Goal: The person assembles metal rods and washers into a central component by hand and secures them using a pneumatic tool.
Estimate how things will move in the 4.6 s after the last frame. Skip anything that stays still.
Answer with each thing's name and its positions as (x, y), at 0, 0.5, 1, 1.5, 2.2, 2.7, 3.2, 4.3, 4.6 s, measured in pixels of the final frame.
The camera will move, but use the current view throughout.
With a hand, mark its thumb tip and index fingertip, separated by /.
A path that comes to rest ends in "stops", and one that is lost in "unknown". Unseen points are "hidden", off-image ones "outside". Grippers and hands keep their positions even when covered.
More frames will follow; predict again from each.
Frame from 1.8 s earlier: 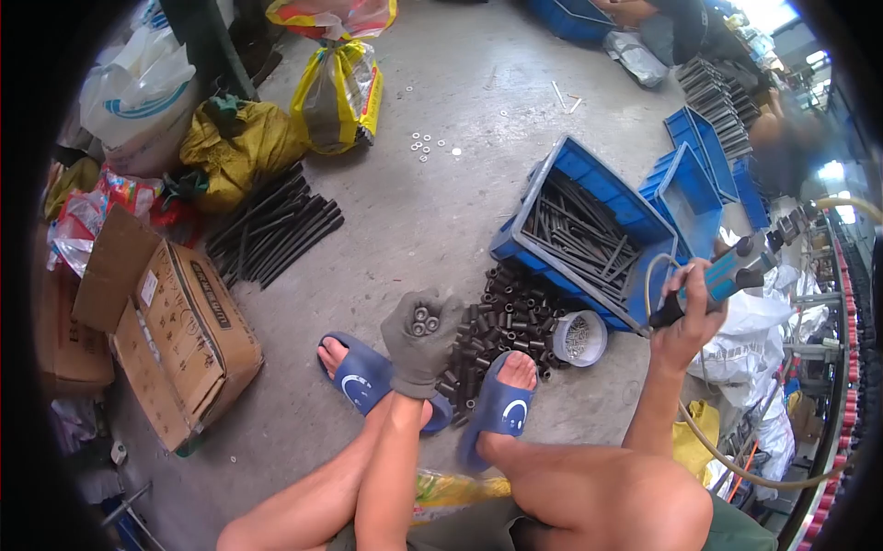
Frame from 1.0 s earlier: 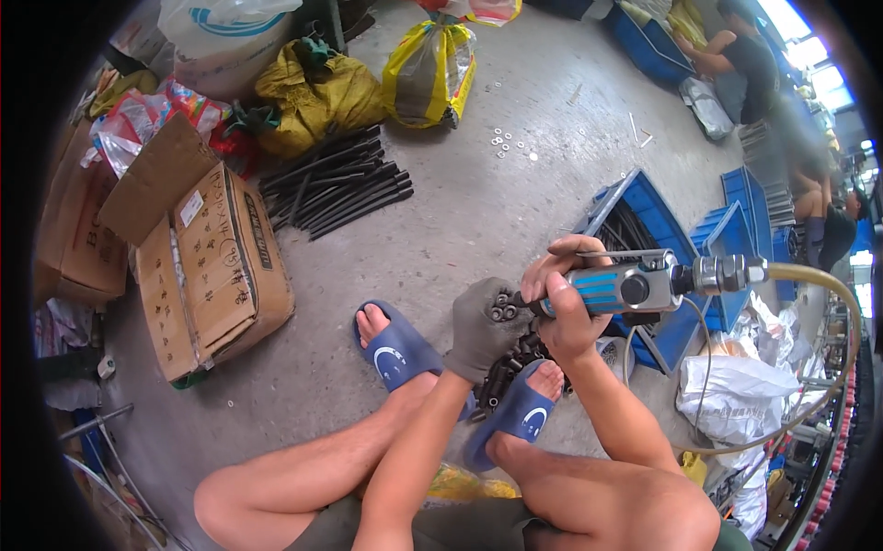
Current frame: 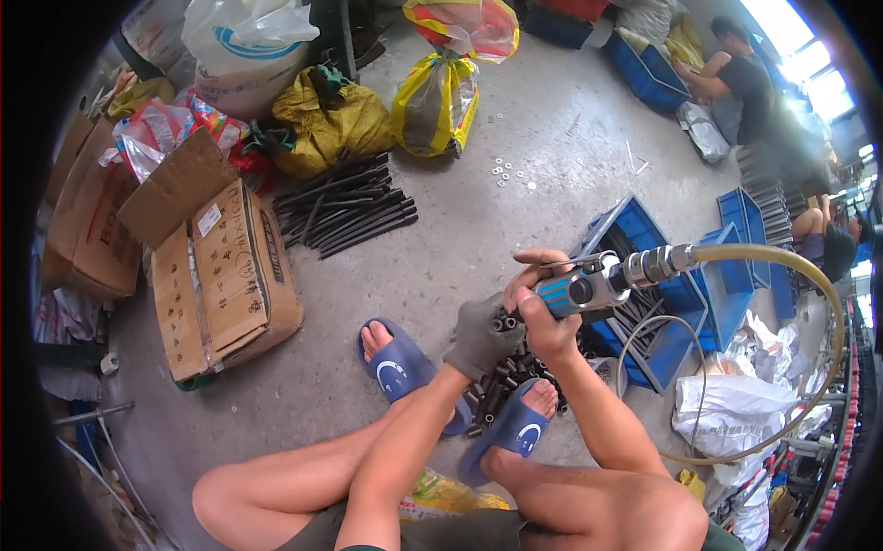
blue and silver pneumatic screwdriver: (577, 289) (605, 311) (602, 304) (603, 315) (619, 313) (706, 383) (618, 430) (626, 419) (626, 419)
bundle of black rods with end sleeves: (505, 321) (504, 327) (501, 321) (506, 325) (510, 318) (499, 334) (489, 341) (452, 330) (427, 323)
single black rod with end sleeve: hidden hidden hidden hidden hidden hidden hidden (470, 313) (540, 282)
left hand: (529, 317)/(516, 308) (524, 328)/(509, 325) (526, 323)/(508, 320) (529, 324)/(512, 319) (532, 314)/(522, 310) (516, 331)/(497, 335) (493, 350)/(477, 337) (450, 328)/(436, 326) (397, 307)/(399, 324)
right hand: (520, 292)/(525, 254) (540, 313)/(552, 293) (537, 306)/(545, 279) (529, 320)/(540, 282) (527, 313)/(540, 286) (687, 379)/(694, 359) (613, 430)/(605, 435) (485, 299)/(480, 310) (540, 275)/(532, 277)

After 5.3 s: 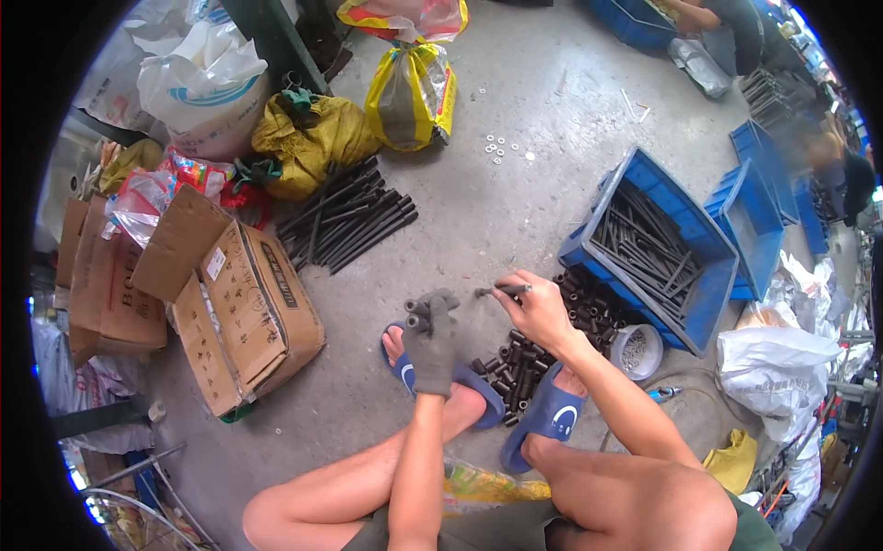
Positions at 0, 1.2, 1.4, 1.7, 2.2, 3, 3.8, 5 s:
bundle of black rods with end sleeves: (418, 314) (395, 230) (393, 224) (394, 240) (390, 236) (390, 236) hidden hidden
bundle of three black rods: hidden hidden hidden hidden hidden (635, 250) (608, 282) (443, 280)
left hand: (439, 299)/(443, 293) (369, 255)/(364, 217) (381, 248)/(346, 218) (391, 253)/(345, 229) (380, 247)/(334, 221) (424, 249)/(391, 224) (610, 280)/(615, 235) (454, 281)/(454, 279)
right hand: (499, 294)/(503, 289) (527, 357)/(531, 343) (533, 356)/(534, 344) (525, 362)/(526, 351) (557, 350)/(560, 336) (617, 259)/(626, 241) (600, 277)/(611, 249) (494, 360)/(490, 346)

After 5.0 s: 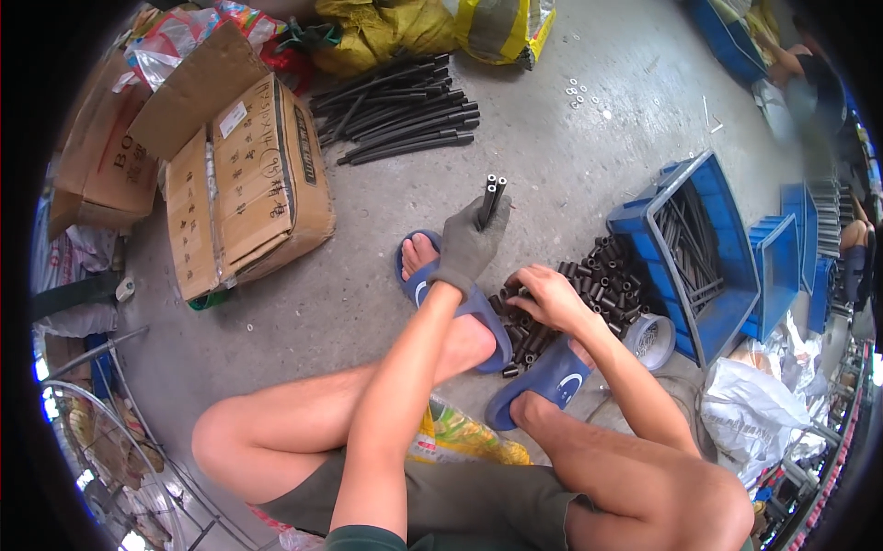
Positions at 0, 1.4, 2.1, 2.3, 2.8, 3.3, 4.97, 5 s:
bundle of three black rods: (490, 201) (494, 195) (494, 225) (510, 241) (514, 240) (528, 240) stops
handful of short black sleeves: (512, 292) (505, 299) (542, 269) (559, 240) (562, 235) (586, 222) (566, 221) (564, 219)
left hand: (504, 205)/(501, 203) (509, 206)/(505, 203) (506, 230)/(507, 211) (517, 245)/(526, 222) (518, 247)/(528, 222) (528, 247)/(540, 223) (534, 257)/(539, 234) (532, 256)/(537, 234)
right hand: (514, 303)/(515, 286) (512, 318)/(515, 315) (535, 281)/(539, 257) (554, 253)/(560, 235) (559, 244)/(564, 222) (584, 228)/(592, 214) (592, 238)/(599, 226) (601, 232)/(608, 221)

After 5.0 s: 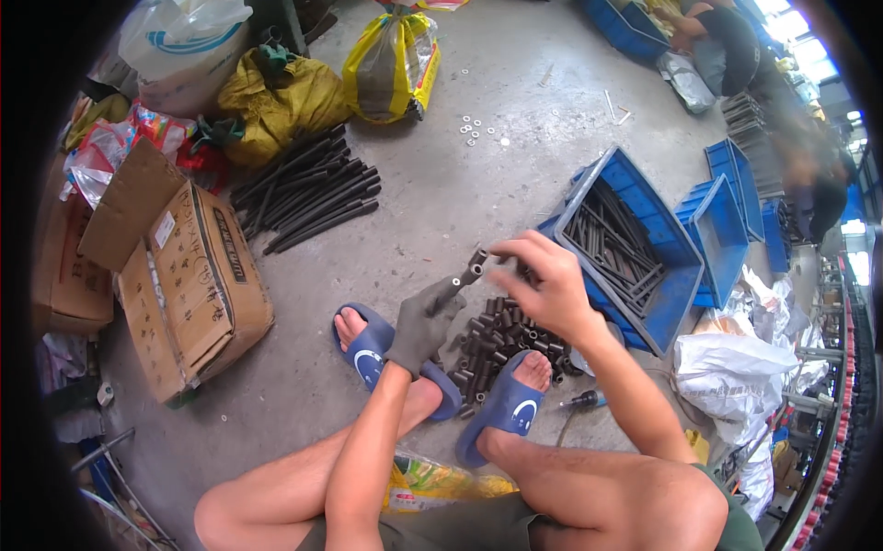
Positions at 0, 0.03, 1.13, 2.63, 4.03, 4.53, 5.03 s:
bundle of three black rods: (448, 291) (447, 289) (437, 294) (402, 311) (473, 322) (484, 322) (485, 319)
handful of short black sleeves: (477, 263) (475, 261) (445, 287) (403, 309) (475, 320) (486, 319) (485, 316)
small silver screws: hidden hidden hidden hidden (614, 343) (508, 311) (500, 303)
left hand: (460, 302)/(460, 279) (458, 301)/(458, 279) (453, 299)/(454, 278) (440, 298)/(427, 284) (510, 305)/(488, 312) (515, 319)/(502, 300) (510, 318)/(501, 288)
right hand: (500, 275)/(504, 263) (507, 268)/(512, 255) (453, 305)/(445, 279) (604, 327)/(603, 325) (611, 345)/(610, 337) (509, 319)/(510, 306) (503, 314)/(505, 300)

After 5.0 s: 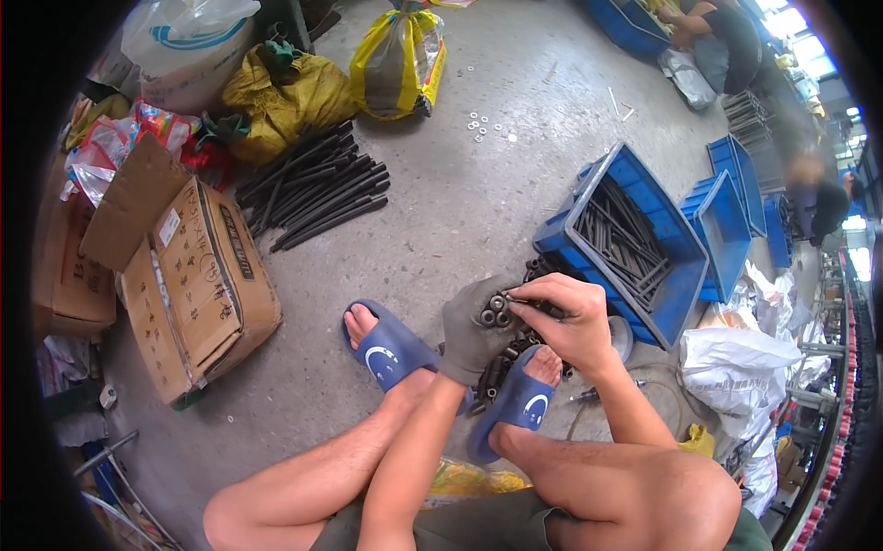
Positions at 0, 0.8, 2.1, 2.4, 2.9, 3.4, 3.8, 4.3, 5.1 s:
blue and silver pneumatic screwdriver: (593, 393) (593, 393) (593, 393) (610, 388) (644, 389) (718, 278) (625, 280) (623, 286) (602, 256)
bundle of three black rods: (495, 314) (492, 313) (476, 307) (448, 314) (463, 298) (485, 301) (496, 296) (507, 294) (503, 282)
handful of short black sleeves: (495, 311) (493, 310) (478, 306) (449, 313) (463, 297) (486, 299) (496, 295) (507, 292) (504, 280)
left hand: (521, 313)/(511, 283) (523, 312)/(509, 286) (513, 297)/(500, 285) (486, 307)/(468, 283) (489, 275)/(476, 288) (513, 285)/(502, 280) (523, 296)/(510, 278) (538, 301)/(520, 289) (531, 278)/(518, 271)
right hand: (515, 308)/(517, 294) (522, 303)/(522, 292) (554, 326)/(566, 317) (601, 388)/(598, 391) (627, 356)/(617, 356) (652, 260)/(635, 250) (550, 270)/(569, 212) (543, 280)/(562, 232) (526, 255)/(536, 207)

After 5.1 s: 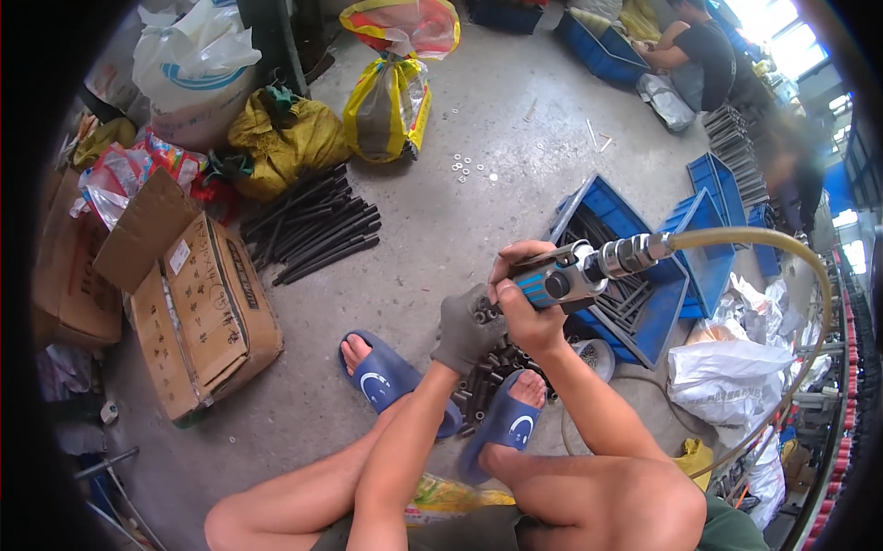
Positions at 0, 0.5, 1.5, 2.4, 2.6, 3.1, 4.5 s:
blue and silver pneumatic screwdriver: (553, 282) (581, 310) (572, 320) (678, 341) (646, 394) (628, 413) (603, 423)
bundle of three black rods: (484, 311) (486, 324) (487, 320) (444, 282) (351, 227) (345, 251) (331, 249)
handful of short black sleeves: (484, 310) (486, 324) (487, 319) (455, 275) (374, 212) (375, 234) (356, 243)
left hand: (510, 307)/(497, 301) (509, 318)/(491, 319) (514, 318)/(495, 313) (475, 266)/(455, 273) (387, 206)/(368, 213) (380, 261)/(345, 222) (319, 272)/(283, 235)
right hand: (496, 286)/(502, 244) (522, 310)/(533, 261) (507, 318)/(524, 270) (653, 328)/(665, 291) (639, 379)/(641, 367) (604, 498)/(595, 478) (577, 303)/(581, 284)

